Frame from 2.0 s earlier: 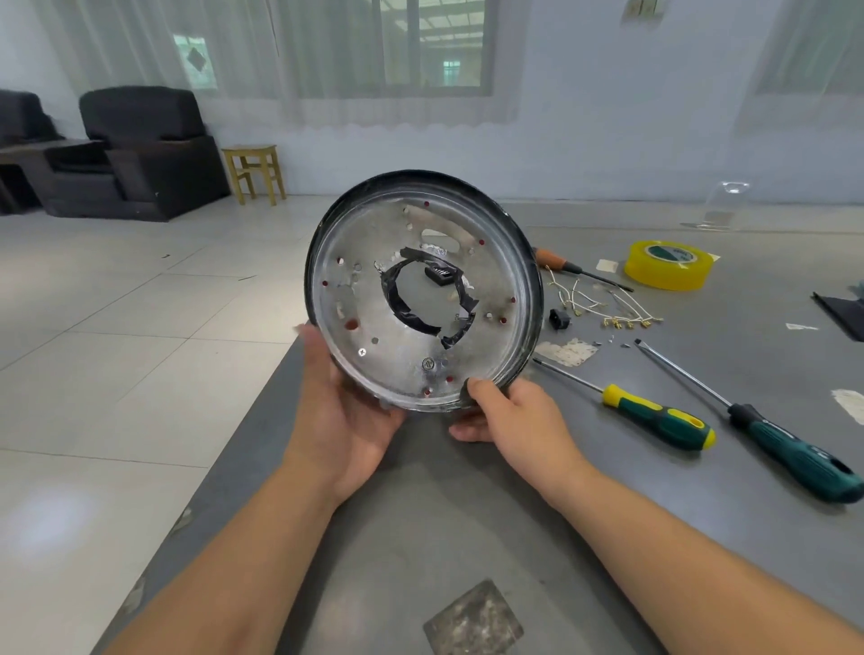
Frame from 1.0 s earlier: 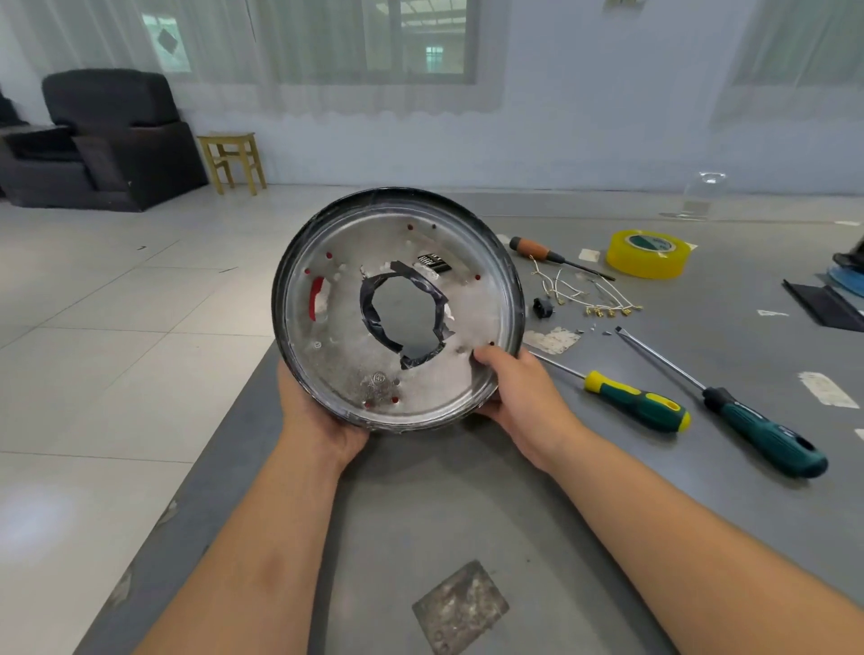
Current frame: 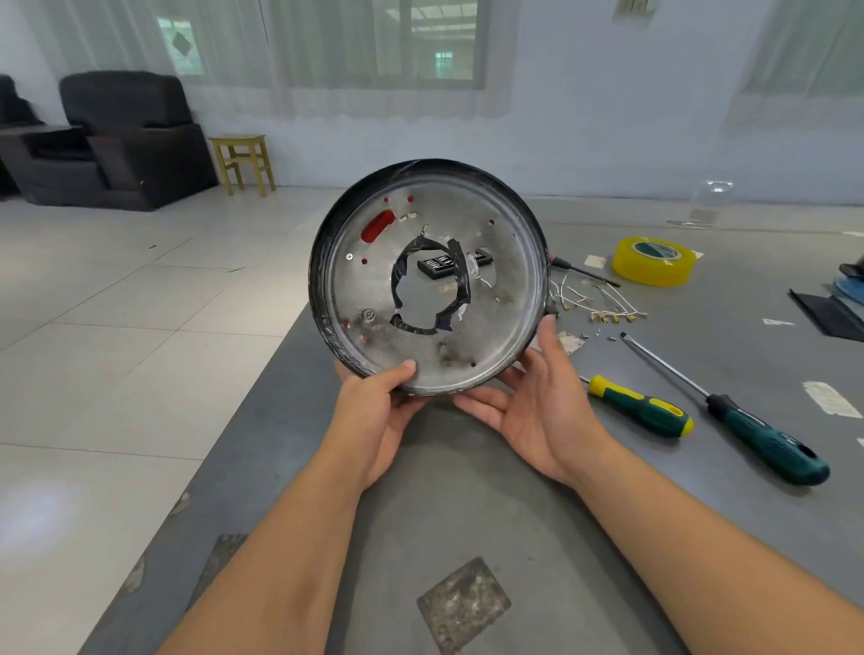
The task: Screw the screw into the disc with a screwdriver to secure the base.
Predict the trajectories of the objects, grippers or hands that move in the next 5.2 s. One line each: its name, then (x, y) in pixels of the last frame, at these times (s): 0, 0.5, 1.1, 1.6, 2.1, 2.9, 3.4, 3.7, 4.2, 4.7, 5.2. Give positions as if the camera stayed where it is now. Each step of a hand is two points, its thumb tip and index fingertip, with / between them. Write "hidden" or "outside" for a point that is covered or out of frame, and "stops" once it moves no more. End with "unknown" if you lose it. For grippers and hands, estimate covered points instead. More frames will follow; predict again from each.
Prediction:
round metal disc with black rim: (429, 278) (445, 279) (441, 282) (438, 282) (435, 278) (428, 281) (412, 305) (415, 306) (415, 306) (428, 307) (424, 299)
red plastic ring base: (429, 278) (445, 279) (443, 285) (441, 284) (438, 282) (439, 294) (433, 323) (441, 325) (444, 326) (449, 331) (452, 328)
left hand: (415, 369)/(395, 339) (418, 363)/(379, 328) (420, 379)/(393, 339) (418, 373)/(393, 338) (417, 363)/(396, 340) (399, 335)/(374, 337) (426, 352)/(440, 351) (434, 363)/(433, 336) (414, 355)/(432, 338) (391, 368)/(404, 358) (388, 357)/(394, 351)
right hand: (532, 314)/(479, 330) (534, 325)/(472, 335) (529, 322)/(478, 335) (527, 322)/(478, 330) (514, 327)/(467, 334) (489, 344)/(467, 327) (473, 356)/(462, 339) (463, 373)/(457, 355) (467, 367)/(459, 351) (480, 354)/(472, 341) (483, 351)/(471, 339)

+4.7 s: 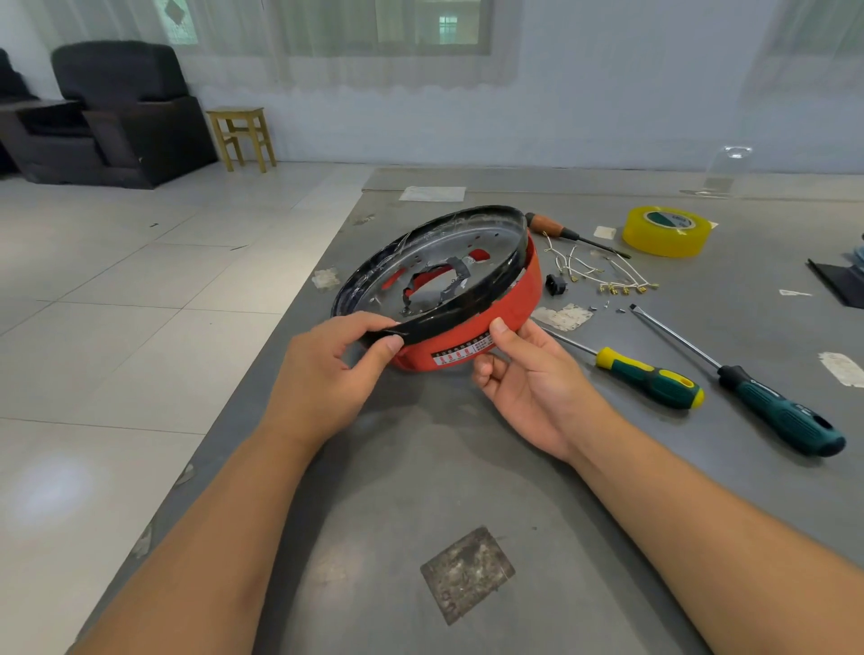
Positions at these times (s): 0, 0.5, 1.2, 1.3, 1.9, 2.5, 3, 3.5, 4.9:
round metal disc with black rim: (431, 275) (426, 267) (435, 276) (439, 265) (471, 229) (458, 245) (454, 256) (430, 264) (434, 277)
red plastic ring base: (452, 301) (456, 297) (446, 296) (448, 283) (471, 240) (458, 249) (454, 259) (430, 267) (434, 277)
left hand: (393, 339)/(407, 328) (390, 327)/(396, 320) (424, 344)/(432, 335) (426, 349)/(433, 339) (458, 354)/(459, 333) (403, 338)/(401, 312) (319, 297)/(396, 296) (333, 300)/(422, 304) (358, 308)/(371, 308)
right hand: (485, 324)/(476, 312) (488, 321)/(476, 310) (455, 351)/(444, 328) (467, 335)/(448, 317) (486, 358)/(456, 318) (480, 377)/(453, 349) (469, 355)/(460, 345) (454, 362)/(444, 354) (498, 343)/(505, 331)

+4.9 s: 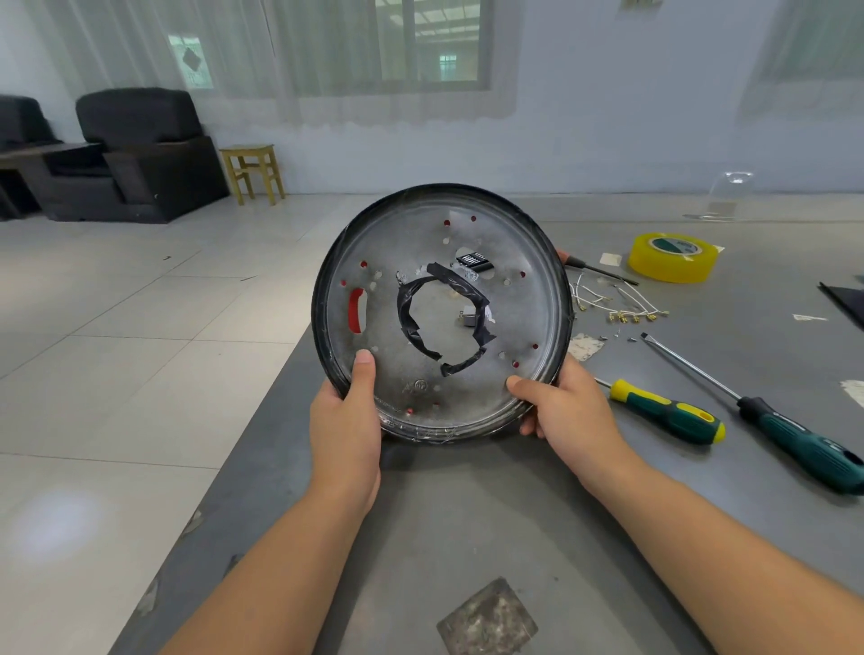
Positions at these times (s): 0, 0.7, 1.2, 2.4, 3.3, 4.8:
yellow and green screwdriver: (644, 402) (644, 402) (644, 402) (617, 400) (545, 428) (532, 448)
left hand: (368, 346)/(381, 346) (367, 356)/(373, 351) (376, 359)/(381, 344) (372, 390)/(370, 369) (383, 344)/(410, 339) (375, 382)/(406, 360)
right hand: (509, 378)/(517, 366) (506, 381)/(513, 370) (512, 371)/(512, 336) (594, 386)/(594, 401) (501, 400)/(505, 395) (497, 396)/(504, 397)

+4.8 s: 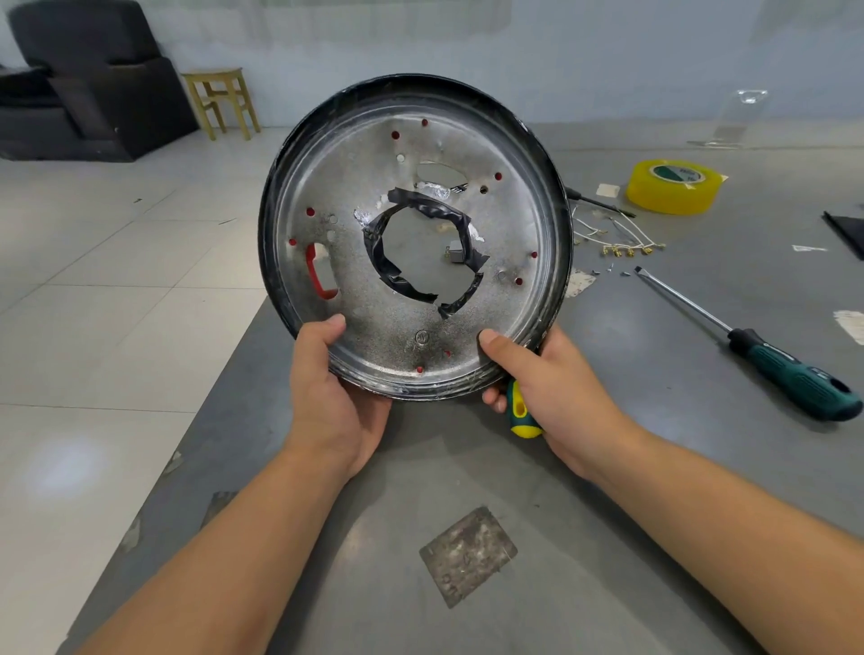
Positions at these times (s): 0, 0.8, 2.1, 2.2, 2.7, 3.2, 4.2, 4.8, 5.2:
round metal disc with black rim: (416, 238) (428, 264) (344, 237) (331, 236) (337, 230) (340, 229) (379, 239) (355, 238) (344, 237)
red plastic ring base: (416, 243) (428, 266) (338, 238) (325, 236) (327, 230) (328, 228) (349, 231) (322, 231) (312, 232)
yellow and green screwdriver: (517, 384) (552, 358) (546, 309) (511, 345) (472, 381) (474, 379) (477, 368) (467, 350) (449, 329)
left hand: (352, 319)/(384, 294) (358, 330)/(369, 319) (348, 329)/(328, 311) (342, 328)/(323, 309) (344, 329)/(324, 308) (343, 328)/(314, 304) (353, 325)/(322, 296) (337, 328)/(302, 313) (335, 328)/(294, 311)
right hand: (482, 332)/(491, 333) (509, 298)/(518, 313) (541, 313)/(533, 265) (502, 354)/(497, 294) (467, 389)/(457, 358) (465, 386)/(457, 361) (504, 391)/(465, 362) (498, 318)/(491, 323) (478, 329)/(491, 310)

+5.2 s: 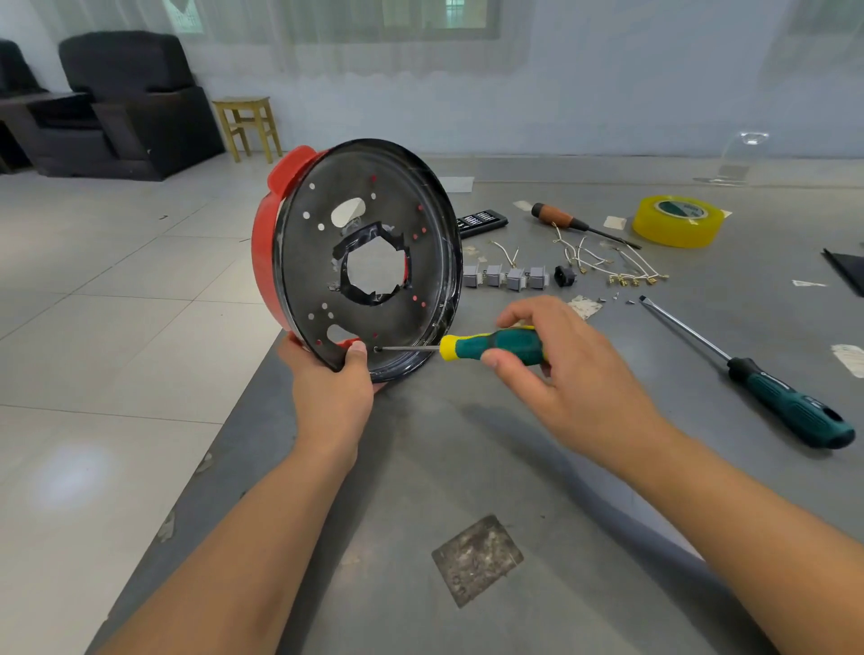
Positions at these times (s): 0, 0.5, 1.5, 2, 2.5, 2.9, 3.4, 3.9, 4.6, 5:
round metal disc with black rim: (369, 261) (373, 263) (372, 264) (377, 264) (377, 264) (376, 265) (384, 262) (423, 265) (432, 268) (430, 269)
red plastic ring base: (340, 255) (343, 259) (342, 259) (347, 260) (346, 261) (345, 260) (360, 258) (402, 263) (413, 265) (408, 267)
yellow and green screwdriver: (466, 347) (478, 355) (484, 355) (491, 363) (497, 358) (552, 325) (593, 344) (600, 348) stops
left hand: (357, 344)/(319, 327) (356, 345)/(322, 328) (358, 345)/(323, 328) (360, 343)/(327, 327) (364, 343)/(330, 328) (363, 342)/(328, 327) (369, 343)/(337, 323) (407, 355)/(381, 333) stops
right hand: (491, 349)/(503, 332) (511, 370)/(511, 318) (507, 354)/(522, 311) (521, 339)/(518, 341) (521, 372)/(514, 354) (561, 348)/(571, 317) (601, 356)/(603, 334) (422, 355)/(445, 366) (441, 361)/(436, 354) (424, 367)/(444, 363)

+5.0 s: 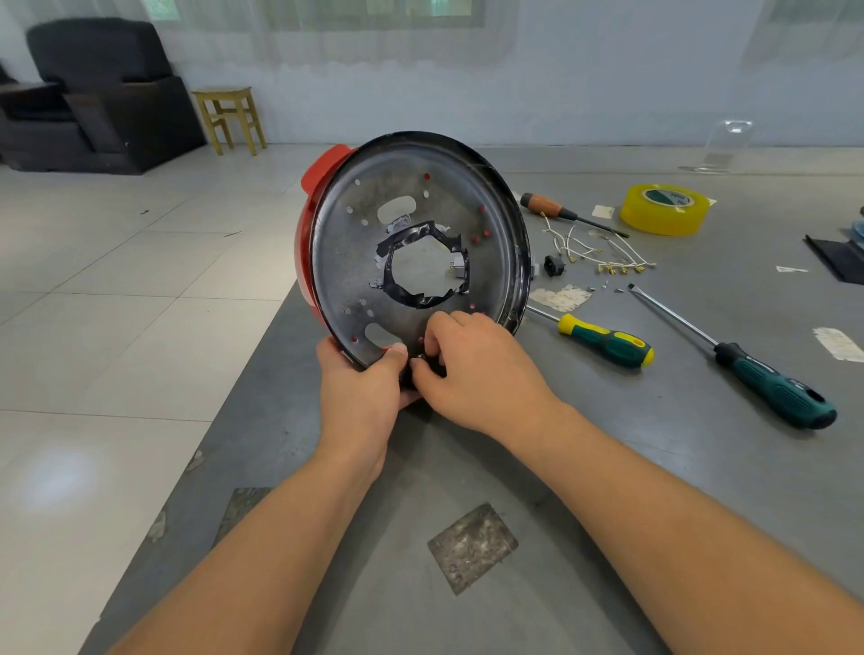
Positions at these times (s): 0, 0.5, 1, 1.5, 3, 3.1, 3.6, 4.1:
round metal disc with black rim: (420, 259) (417, 261) (427, 311) (436, 327) (450, 266) (453, 257) (440, 261) (425, 283)
red plastic ring base: (398, 258) (398, 263) (428, 341) (442, 359) stops
left hand: (400, 350)/(371, 325) (398, 346)/(370, 326) (376, 339)/(386, 363) (362, 312)/(347, 367) (415, 391)/(447, 376) (422, 392)/(447, 368) (424, 387)/(445, 370) (430, 392)/(436, 379)
right hand: (416, 358)/(437, 354) (442, 342)/(456, 352) (507, 316)/(502, 337) (506, 339)/(497, 357) (557, 323)/(546, 333) (556, 324)/(541, 332) (554, 320)/(538, 324) (566, 315)/(546, 327)

